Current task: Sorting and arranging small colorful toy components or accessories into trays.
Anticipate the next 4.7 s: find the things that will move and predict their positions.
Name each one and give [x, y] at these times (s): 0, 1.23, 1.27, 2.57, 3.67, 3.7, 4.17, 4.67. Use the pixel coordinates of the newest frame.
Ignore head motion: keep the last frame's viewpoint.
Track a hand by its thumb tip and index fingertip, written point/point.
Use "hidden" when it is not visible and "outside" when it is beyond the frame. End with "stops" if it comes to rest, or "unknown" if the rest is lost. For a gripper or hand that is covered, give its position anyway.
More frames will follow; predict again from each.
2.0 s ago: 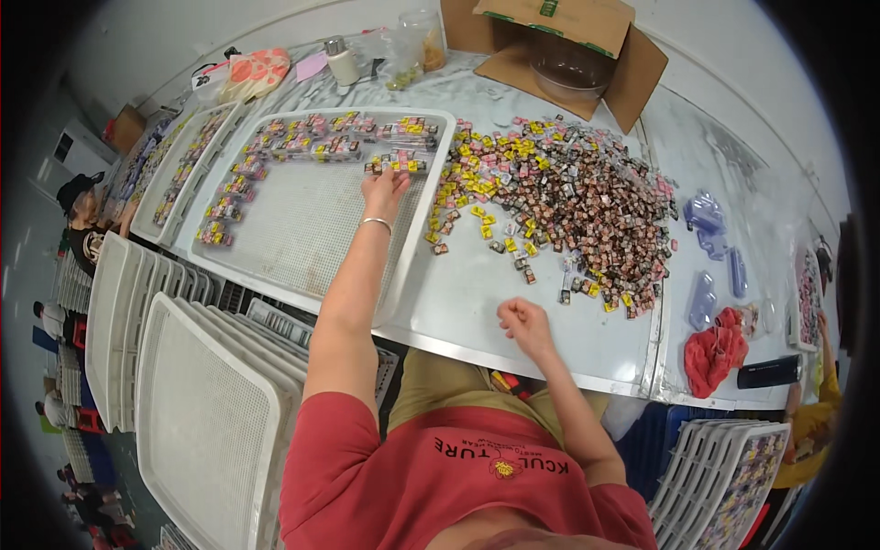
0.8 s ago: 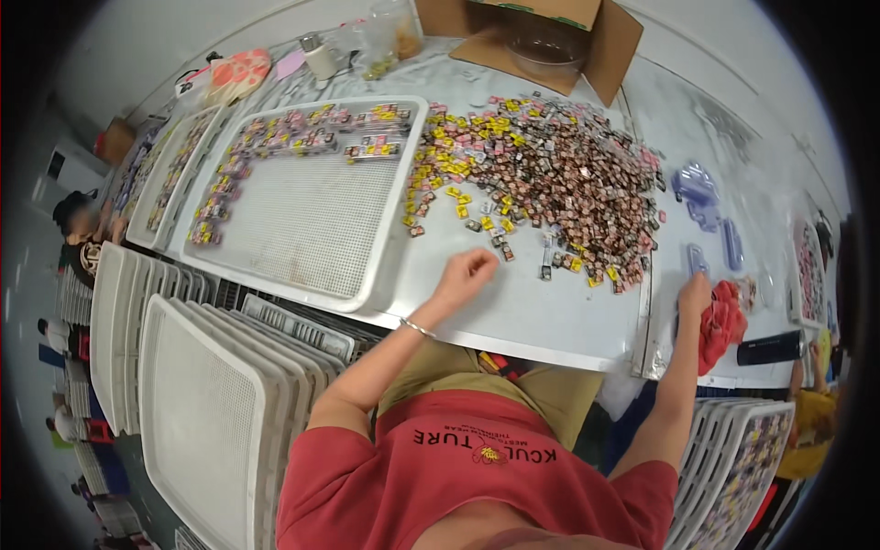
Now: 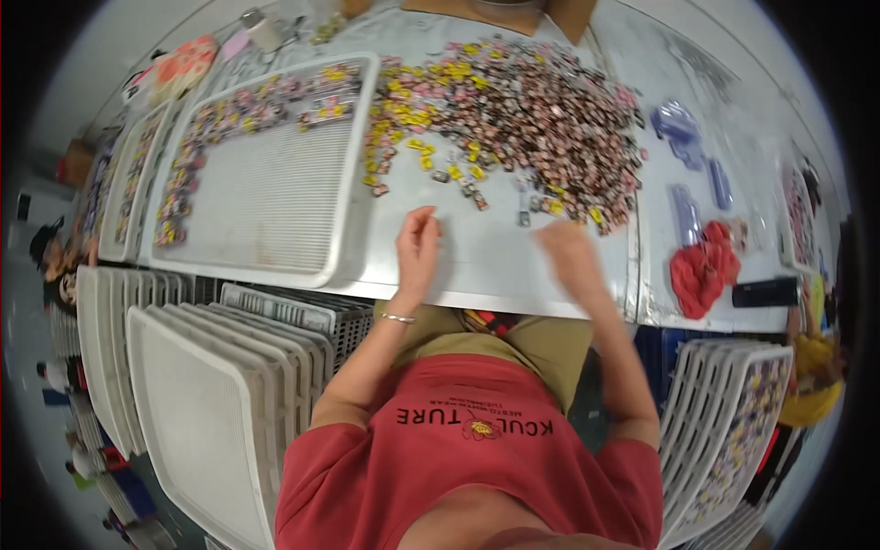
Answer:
small brown toy piece: hidden [498, 247] [498, 247] [479, 257] stops
small yellow toy piece: hidden hidden hidden hidden [500, 254] [501, 253] [485, 258] [469, 258]
small white toy piece: hidden hidden hidden hidden [524, 189] [524, 189] [489, 236] [480, 249]
left hand: [433, 222]/[436, 212] [460, 252]/[471, 239] [460, 254]/[471, 242] [455, 180]/[460, 171] [496, 259]/[499, 250] [495, 260]/[498, 252] [477, 270]/[478, 256] [467, 276]/[470, 262]
right hand: [550, 244]/[540, 237] [492, 240]/[494, 236] [491, 239]/[493, 236] [502, 187]/[501, 179] [514, 187]/[517, 181] [519, 194]/[521, 188] [490, 238]/[493, 234] [479, 247]/[481, 240]

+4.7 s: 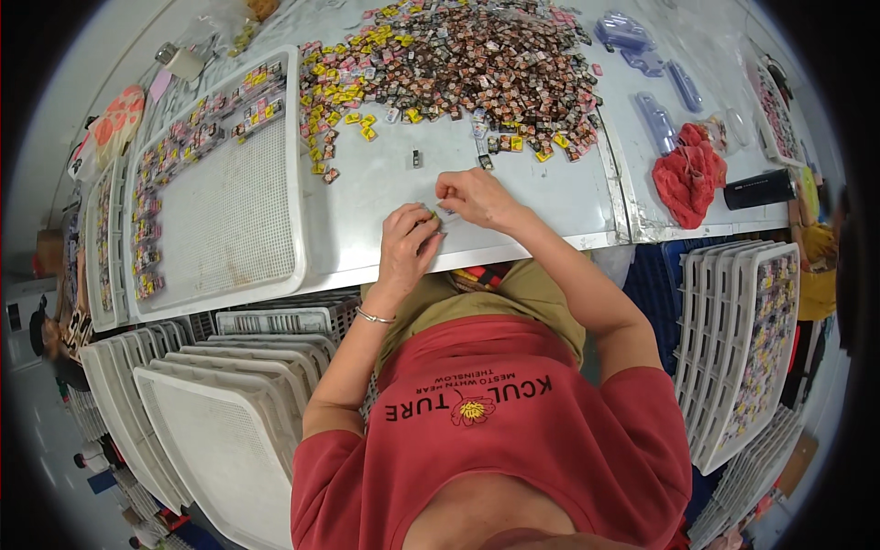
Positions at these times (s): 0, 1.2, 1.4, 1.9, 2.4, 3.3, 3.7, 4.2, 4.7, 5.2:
small pink toy piece: hidden [598, 70] [598, 70] [598, 70] [598, 70] [533, 135] [486, 185] [463, 206] stops
small black toy piece: hidden hidden hidden hidden hidden hidden hidden [484, 162] [479, 155] [489, 182]
left hand: [438, 236]/[436, 221] [443, 237]/[443, 213] [442, 237]/[442, 213] [453, 239]/[457, 211] [449, 239]/[454, 213] [370, 232]/[366, 212] [461, 252]/[453, 212] [466, 250]/[452, 206] [377, 216]/[375, 192] [430, 254]/[430, 223]
right hand: [443, 203]/[442, 195] [455, 204]/[455, 203] [449, 208]/[451, 209] [583, 144]/[574, 117] [596, 97]/[592, 78] [614, 92]/[621, 88] [489, 191]/[482, 177] [491, 201]/[490, 188] [484, 161]/[482, 147] [488, 174]/[488, 169]

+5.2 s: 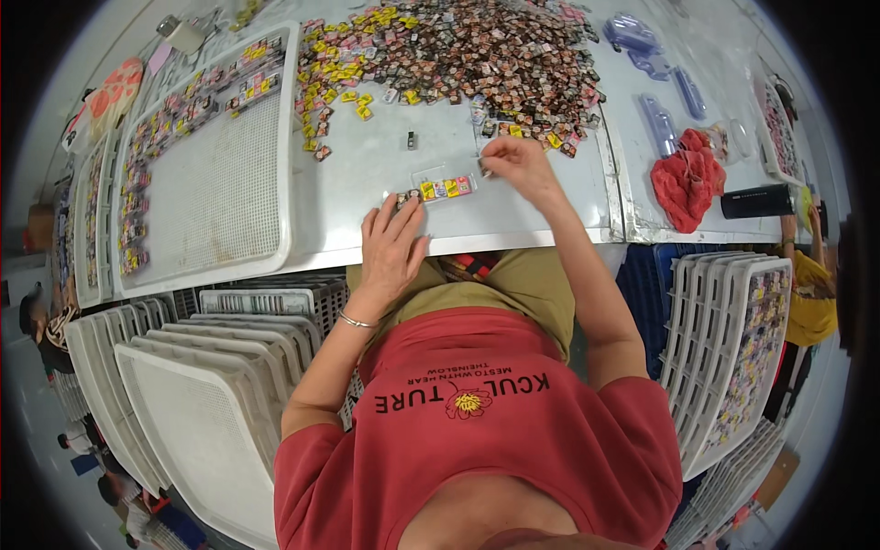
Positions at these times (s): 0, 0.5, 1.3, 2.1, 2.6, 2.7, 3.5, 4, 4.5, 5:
small black toy piece: [485, 169] [469, 187] stops
small black toy piece: [411, 140] [411, 140] [411, 140] [402, 142] [413, 181] [417, 180] [416, 178] [412, 184] hidden hidden
small black toy piece: hidden hidden hidden [485, 127] [458, 151] [448, 159] [431, 171] [422, 178] [452, 140] [483, 139]
left hand: [419, 238]/[421, 207] [456, 222]/[459, 186] [452, 223]/[455, 186] [405, 148]/[411, 132] [417, 190]/[413, 173] [417, 188]/[414, 172] [410, 199]/[414, 182] [409, 201]/[405, 185] [416, 192]/[414, 181] [422, 203]/[424, 186]
right hand: [484, 161]/[485, 156] [471, 181]/[473, 174] [473, 199]/[463, 180] [489, 134]/[485, 123] [463, 159]/[453, 140] [450, 170]/[439, 151] [432, 186]/[424, 181] [427, 183]/[420, 171] [455, 139]/[454, 133] [370, 116]/[365, 110]

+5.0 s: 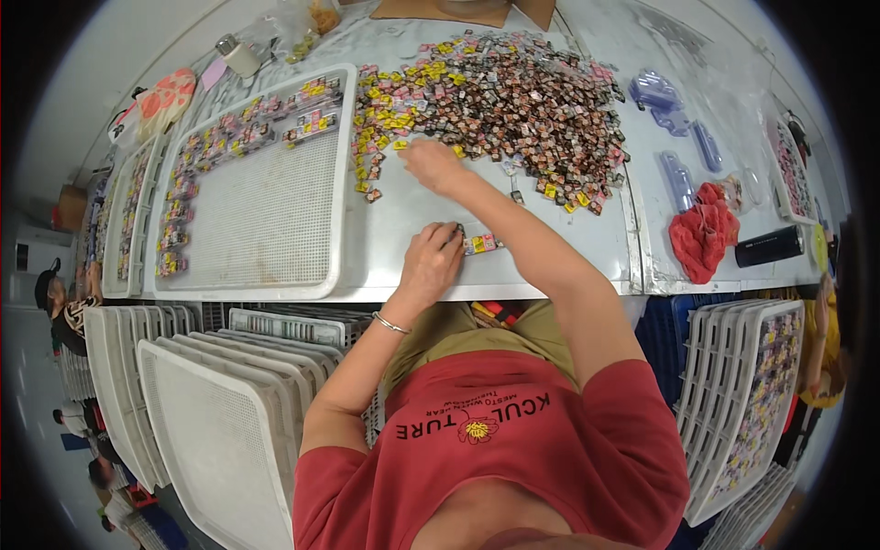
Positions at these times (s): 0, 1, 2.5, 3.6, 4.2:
small pink toy piece: hidden hidden [430, 196] [472, 230] [468, 226]
left hand: [457, 252]/[460, 236] [384, 161]/[385, 143] [423, 192]/[423, 190] [467, 267]/[464, 225] [467, 268]/[461, 228]
right hand: [413, 168]/[408, 161] [476, 187]/[475, 175] [457, 208]/[456, 199] [478, 233]/[475, 226] [467, 231]/[466, 221]

